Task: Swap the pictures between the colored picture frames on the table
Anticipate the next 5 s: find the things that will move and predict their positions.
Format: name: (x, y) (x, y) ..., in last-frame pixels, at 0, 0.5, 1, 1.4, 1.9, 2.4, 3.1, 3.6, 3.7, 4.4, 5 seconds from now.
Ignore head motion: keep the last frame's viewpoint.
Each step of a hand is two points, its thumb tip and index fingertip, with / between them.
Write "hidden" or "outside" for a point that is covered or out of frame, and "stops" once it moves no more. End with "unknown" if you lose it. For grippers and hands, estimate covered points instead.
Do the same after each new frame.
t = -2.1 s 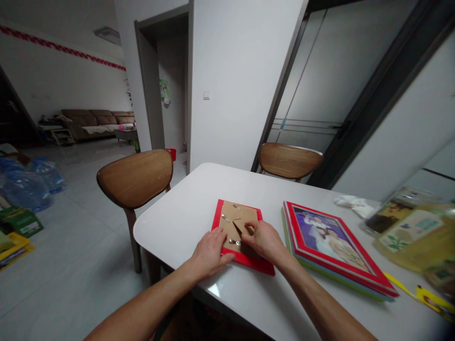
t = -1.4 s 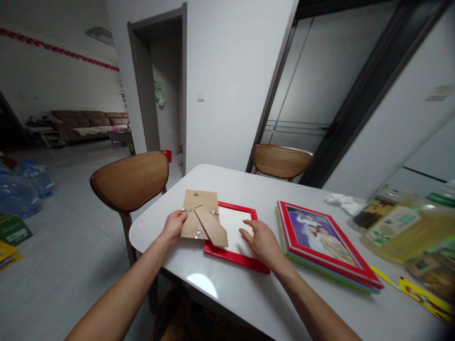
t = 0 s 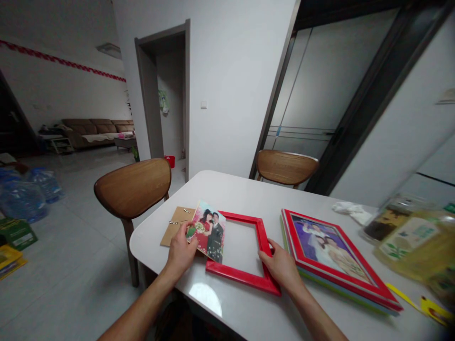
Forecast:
brown backing board with stand: (178, 225) (178, 225) (178, 225) (178, 225) (178, 225) (178, 225) (182, 230) (179, 229) (184, 220) (238, 246) (237, 243)
photo of couple in red dress and dark suit: (208, 231) (209, 239) (210, 226) (230, 230) (241, 243) (240, 243) (234, 244) (240, 248) (240, 248) hidden hidden
left hand: (195, 236)/(195, 223) (196, 251)/(195, 233) (204, 248)/(214, 230) (218, 236)/(216, 221) (233, 271)/(231, 246) (232, 273)/(233, 253) (184, 256)/(185, 236) (179, 251)/(178, 230) (183, 243)/(182, 223) (236, 268)/(232, 252) (236, 273)/(233, 259)
right hand: (262, 249)/(266, 238) (258, 248)/(259, 238) (219, 224)/(229, 210) (242, 238)/(237, 224) (258, 240)/(250, 233) (257, 238)/(252, 233) (226, 238)/(228, 229) (193, 237)/(195, 223) (200, 232)/(200, 220) (256, 260)/(253, 251) (246, 267)/(243, 259)

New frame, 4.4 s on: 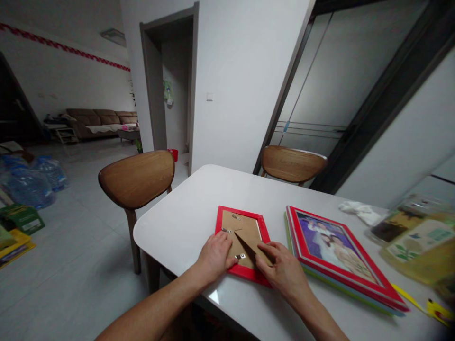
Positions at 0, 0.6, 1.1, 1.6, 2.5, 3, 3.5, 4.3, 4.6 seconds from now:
red picture frame: (243, 242) (243, 242) (243, 242) (243, 242) (243, 242) (243, 242) (239, 236) (323, 217) (353, 236)
photo of couple in red dress and dark suit: hidden hidden hidden hidden hidden hidden hidden (311, 214) (343, 233)
left hand: (238, 261)/(234, 245) (238, 265)/(236, 252) (237, 273)/(231, 261) (236, 277)/(232, 257) (236, 274)/(231, 259) (234, 275)/(229, 261) (234, 269)/(230, 245) (307, 216)/(281, 195) (320, 244)/(316, 228)
right hand: (259, 254)/(256, 245) (249, 260)/(246, 252) (244, 263)/(237, 254) (261, 240)/(257, 243) (225, 228)/(224, 233) (236, 213)/(238, 216) (258, 215)/(257, 213) (337, 227)/(334, 217) (372, 241)/(367, 232)

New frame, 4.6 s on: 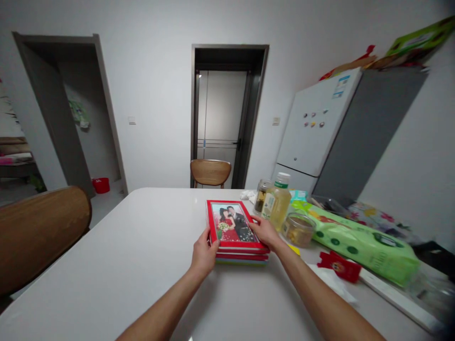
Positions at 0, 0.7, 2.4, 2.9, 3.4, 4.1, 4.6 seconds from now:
red picture frame: (234, 224) (207, 226) (172, 212) (172, 212) (172, 212) (166, 218) (165, 256)
photo of couple in red dress and dark suit: (233, 224) (207, 224) (172, 210) (172, 210) (172, 210) (169, 214) (187, 247)
stack of colored frames with purple wedding photo on top: (238, 254) (210, 249) (169, 231) stops
left hand: (218, 240)/(216, 227) (189, 236)/(189, 230) (186, 247)/(176, 212) (168, 264)/(163, 238) (138, 199)/(148, 225) (152, 232)/(155, 249) (167, 260)/(169, 247)
right hand: (247, 222)/(246, 216) (225, 231)/(218, 231) unknown

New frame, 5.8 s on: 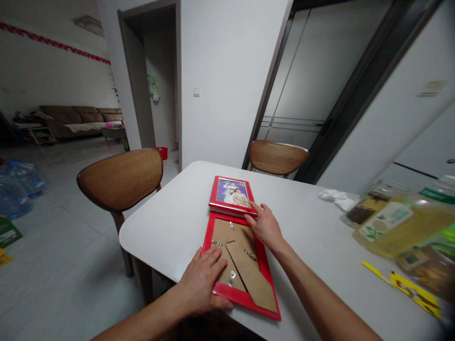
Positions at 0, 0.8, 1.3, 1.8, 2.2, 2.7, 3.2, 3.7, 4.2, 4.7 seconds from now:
brown backing board with stand: (237, 259) (237, 259) (237, 259) (237, 259) (237, 259) (237, 259) (237, 259) (235, 247) (216, 238) (189, 236)
left hand: (234, 316)/(228, 262) (233, 295)/(227, 254) (226, 289)/(221, 272) (228, 288)/(222, 268) (231, 289)/(218, 267) (229, 295)/(219, 269) (228, 294)/(219, 269) (229, 296)/(221, 255) (206, 233)/(207, 232) (180, 230)/(180, 229)
right hand: (248, 215)/(250, 205) (252, 242)/(250, 234) (234, 267)/(228, 263) (227, 247)/(225, 243) (219, 231)/(219, 232) (231, 221)/(230, 218) (259, 246)/(252, 242) (242, 258)/(241, 244) (234, 246)/(231, 233) (247, 256)/(247, 250)

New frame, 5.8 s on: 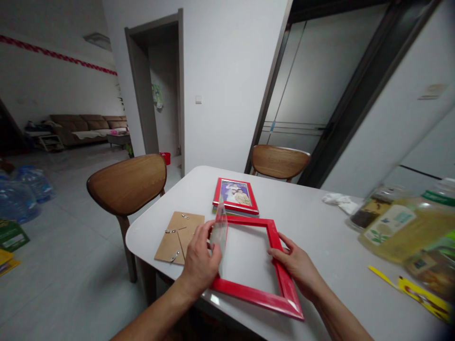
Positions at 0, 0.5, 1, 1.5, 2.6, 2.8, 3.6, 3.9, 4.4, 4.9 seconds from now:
brown backing board with stand: (181, 238) (181, 238) (181, 238) (181, 238) (181, 238) (181, 238) (180, 244) (213, 236) (251, 254) (241, 245)
photo of couple in red dress and dark suit: (220, 230) (212, 246) (213, 247) (214, 218) (247, 255) (246, 255) (248, 256) (248, 256) hidden hidden
left hand: (214, 244)/(216, 223) (195, 254)/(193, 240) (206, 279)/(218, 253) (207, 235)/(210, 221) (238, 283)/(234, 259) (241, 284)/(236, 262) (172, 277)/(179, 254) (210, 272)/(212, 247) (253, 292)/(250, 267) (238, 289)/(237, 265)
right hand: (269, 246)/(275, 232) (271, 251)/(272, 241) (246, 246)/(247, 233) (234, 227)/(235, 219) (260, 240)/(263, 242) (256, 242)/(264, 237) (197, 257)/(196, 235) (239, 258)/(234, 236) (276, 277)/(270, 263) (256, 274)/(251, 260)

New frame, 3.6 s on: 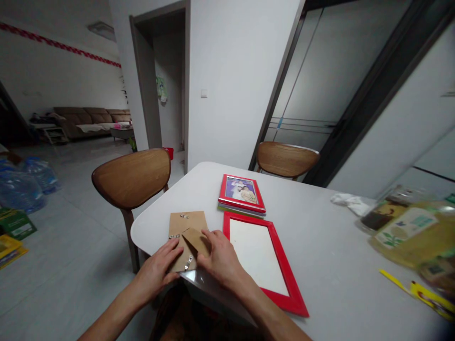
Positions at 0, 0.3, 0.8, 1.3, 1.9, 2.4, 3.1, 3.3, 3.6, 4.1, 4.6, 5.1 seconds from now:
brown backing board with stand: (188, 241) (224, 233) (260, 253) (248, 243) (249, 247) stops
left hand: (177, 271)/(184, 249) (217, 269)/(220, 244) (260, 290)/(257, 265) (245, 287)/(243, 263) (248, 283)/(238, 263) (243, 281)/(237, 268) (238, 288)/(236, 273) (239, 290)/(236, 274) (239, 293)/(237, 277) (239, 294)/(239, 265) (239, 296)/(237, 278) (242, 299)/(236, 278)
right hand: (203, 253)/(202, 231) (248, 256)/(242, 234) (284, 276)/(278, 262) (263, 272)/(258, 258) (247, 263)/(242, 262) (247, 286)/(246, 276) (265, 245)/(261, 247) (266, 246)/(262, 248) (267, 251)/(262, 252) (234, 238)/(231, 240) (235, 227)/(234, 228) (241, 217)/(243, 217)

